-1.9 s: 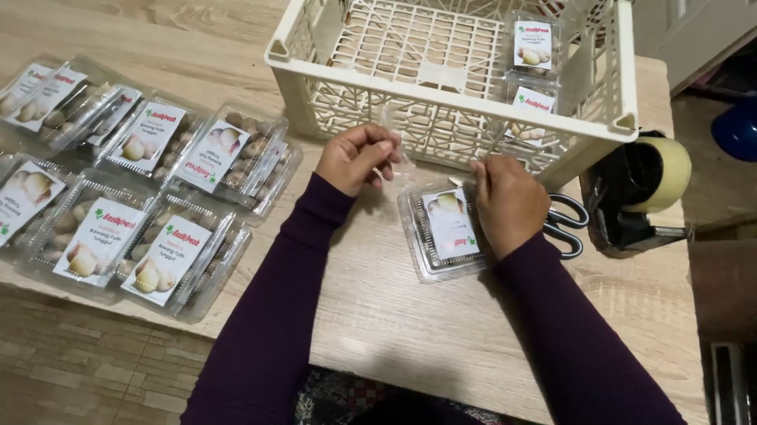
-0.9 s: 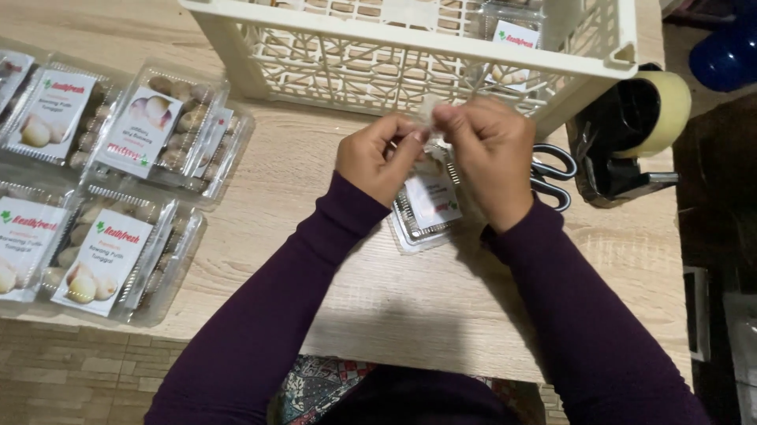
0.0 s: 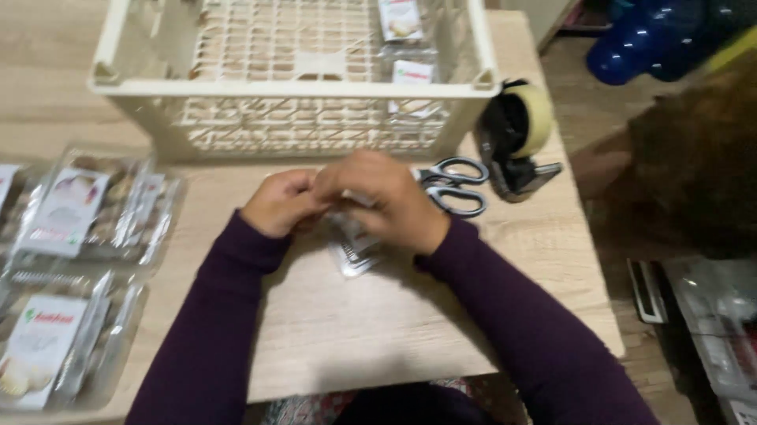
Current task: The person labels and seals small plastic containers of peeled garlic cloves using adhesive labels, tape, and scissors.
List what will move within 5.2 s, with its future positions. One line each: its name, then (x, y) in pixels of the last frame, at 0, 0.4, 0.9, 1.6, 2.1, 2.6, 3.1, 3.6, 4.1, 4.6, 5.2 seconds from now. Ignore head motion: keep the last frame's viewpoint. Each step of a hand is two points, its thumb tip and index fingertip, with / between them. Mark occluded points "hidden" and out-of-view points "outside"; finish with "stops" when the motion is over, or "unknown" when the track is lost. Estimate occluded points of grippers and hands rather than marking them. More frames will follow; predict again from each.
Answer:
clear plastic garlic container with label: (358, 240) (358, 240) (358, 240) (358, 240) (360, 230) (368, 224) (369, 232) (370, 226) (345, 221) stops
crumpled piece of clear tape: (548, 56) (660, 1) hidden hidden hidden hidden hidden hidden hidden hidden hidden
left hand: (332, 198)/(325, 201) (277, 151)/(279, 148) (279, 156)/(278, 155) (286, 148)/(287, 161) (350, 200)/(362, 173) (376, 228)/(362, 182) (382, 277)/(390, 190) (382, 271)/(398, 181) (340, 187)/(334, 157) (405, 225)/(399, 215) (420, 247)/(410, 222)
right hand: (316, 214)/(313, 199) outside/(642, 34) (480, 86)/(481, 83) (502, 83)/(503, 71) (677, 74)/(661, 65) (430, 200)/(431, 213) (429, 209)/(419, 216) (428, 202)/(436, 230) (430, 204)/(431, 215) (420, 235)/(404, 218) (420, 228)/(407, 233)

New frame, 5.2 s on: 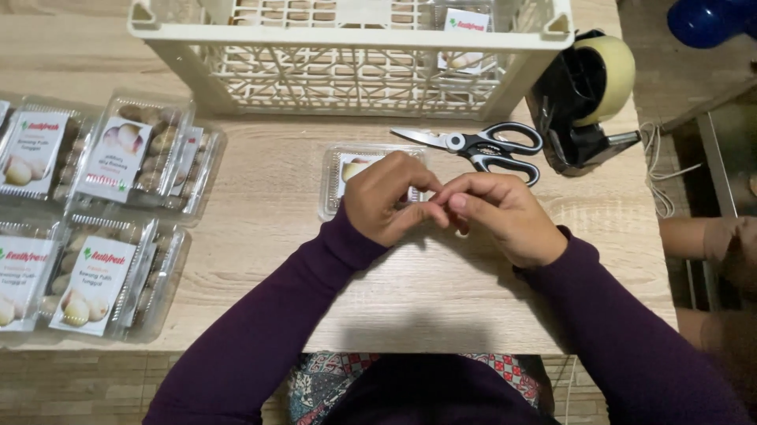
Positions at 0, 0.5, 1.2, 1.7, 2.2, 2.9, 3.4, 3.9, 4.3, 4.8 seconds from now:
strip of clear tape: hidden hidden hidden hidden hidden hidden (603, 230) (594, 211) (596, 219) (488, 226)
left hand: (451, 219)/(441, 190) (448, 212)/(434, 191) (425, 191)/(424, 177) (422, 191)/(421, 179) (577, 188)/(564, 147) (592, 158)/(576, 140) (579, 164)/(571, 146) (592, 169)/(591, 169) (609, 197)/(606, 195) (409, 255)/(384, 221)
right hand: (452, 197)/(436, 202) (436, 218)/(435, 220) (617, 107)/(624, 111) (624, 112)/(624, 121) (637, 109)/(637, 102) (649, 137)/(637, 145) (616, 247)/(606, 252) (600, 240)/(590, 239) (599, 245)/(592, 235) (427, 184)/(439, 182)

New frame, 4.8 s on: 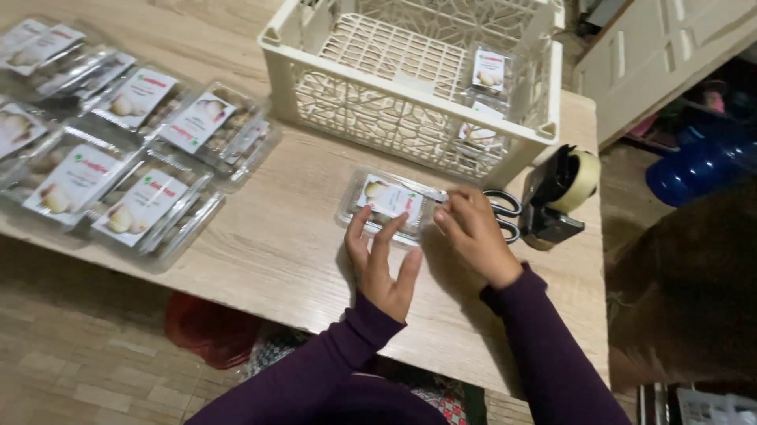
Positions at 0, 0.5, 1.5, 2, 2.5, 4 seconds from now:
clear plastic garlic container with label: (386, 205) (370, 204) (369, 205) (364, 195) stops
strip of clear tape: (478, 257) (388, 233) (385, 233) (381, 230) (366, 238) (369, 237)
left hand: (415, 252)/(404, 220) (380, 215)/(359, 200) (357, 214)/(358, 216) (356, 202)/(353, 202) (337, 229)/(308, 210) (334, 236)/(317, 209)
right hand: (437, 213)/(446, 216) (393, 244)/(398, 241) (406, 238)/(405, 242) (407, 229)/(409, 232) (391, 238)/(394, 234) (399, 239)/(412, 221)

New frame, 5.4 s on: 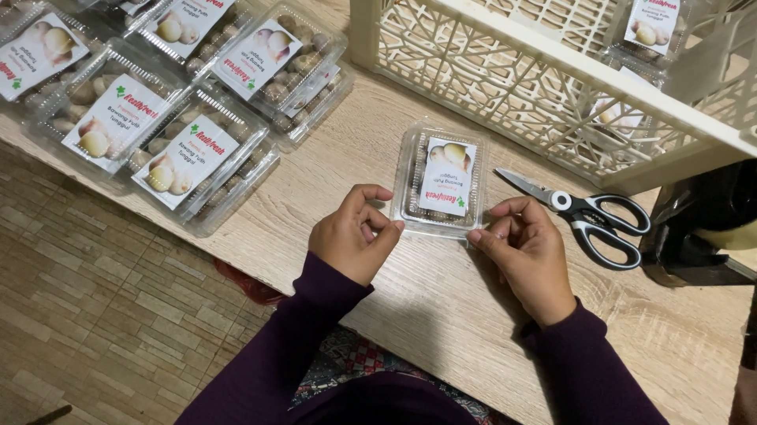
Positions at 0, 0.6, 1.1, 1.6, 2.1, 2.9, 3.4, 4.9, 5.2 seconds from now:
clear plastic garlic container with label: (441, 181) (441, 181) (442, 180) (443, 181) (446, 184) (436, 176) (435, 178) (400, 134) (396, 135)
black and white scissors: (577, 209) (577, 209) (577, 209) (577, 209) (570, 206) (570, 225) (568, 211) (480, 255) (479, 258)
strip of clear tape: (435, 230) (443, 229) (454, 234) (454, 231) (460, 238) hidden hidden (418, 192) (416, 192)
left hand: (395, 227)/(388, 202) (409, 212)/(379, 168) (437, 236)/(458, 193) (438, 232)/(458, 192) (438, 234)/(443, 176) (402, 178)/(392, 145) (444, 180)/(427, 176) (383, 132)/(365, 110) (381, 132)/(365, 117)
right hand: (472, 233)/(493, 213) (476, 231)/(500, 211) (479, 233)/(506, 207) (473, 232)/(488, 205) (591, 237)/(584, 200) (576, 256)/(588, 213) (548, 235)/(549, 203) (476, 284)/(465, 256) (474, 287)/(464, 264)

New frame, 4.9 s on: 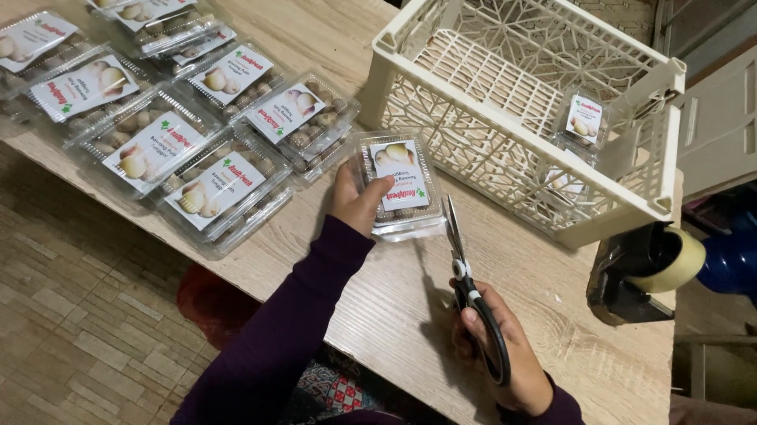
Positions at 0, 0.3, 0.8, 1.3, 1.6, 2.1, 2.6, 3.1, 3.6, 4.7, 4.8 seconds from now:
clear plastic garlic container with label: (400, 183) (396, 183) (397, 182) (396, 182) (396, 183) (402, 188) (404, 188) (404, 189) (406, 189) (436, 229) (443, 235)
black and white scissors: (466, 287) (465, 289) (466, 289) (468, 288) (466, 289) (467, 283) (465, 284) (465, 284) (469, 282) (520, 268) (525, 270)
left hand: (389, 179)/(372, 161) (387, 180)/(372, 167) (386, 178)/(370, 166) (387, 178)/(369, 160) (385, 178)/(370, 170) (393, 183)/(377, 173) (391, 182)/(377, 169) (392, 183)/(378, 171) (395, 185)/(381, 172) (433, 233)/(412, 194) (439, 238)/(413, 192)
right hand: (463, 311)/(452, 288) (461, 314)/(451, 295) (463, 314)/(452, 292) (472, 312)/(452, 290) (474, 314)/(449, 285) (470, 308)/(450, 284) (466, 306)/(449, 286) (471, 309)/(450, 288) (472, 307)/(452, 287) (535, 295)/(535, 270) (534, 282)/(539, 261)

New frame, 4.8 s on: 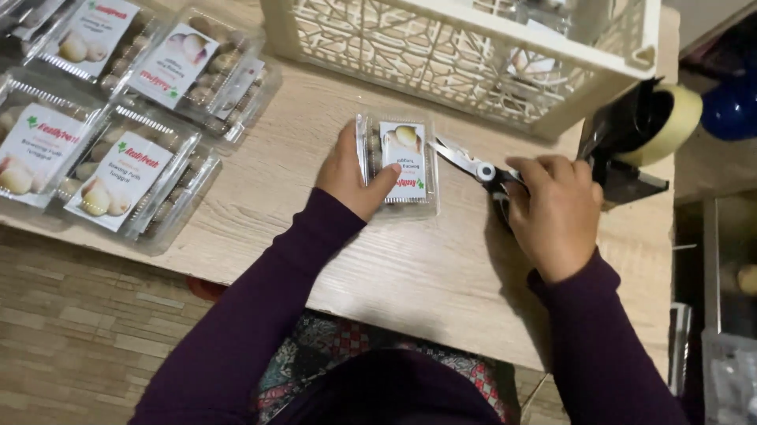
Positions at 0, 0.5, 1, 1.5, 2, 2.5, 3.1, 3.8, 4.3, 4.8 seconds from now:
clear plastic garlic container with label: (399, 165) (404, 165) (403, 167) (397, 163) (397, 160) (398, 165) (394, 168) (381, 186) (388, 173) (391, 174)
black and white scissors: (498, 179) (509, 188) (509, 188) (509, 188) (509, 188) (509, 188) (509, 188) (485, 167) (476, 149) (476, 149)
left hand: (394, 170)/(356, 124) (412, 214)/(420, 179) (401, 229)/(417, 182) (399, 213)/(418, 173) (394, 208)/(410, 159) (385, 232)/(383, 176) (384, 209)/(377, 212) (385, 226)/(401, 199) (381, 215)/(373, 172) (646, 221)/(629, 166)
right hand: (513, 189)/(514, 165) (420, 215)/(409, 178) (417, 221)/(405, 188) (415, 211)/(399, 192) (414, 203)/(430, 206) (422, 201)/(434, 205) (473, 184)/(472, 181) (495, 189)/(498, 168) (534, 162)/(555, 182) (702, 175)/(682, 174)

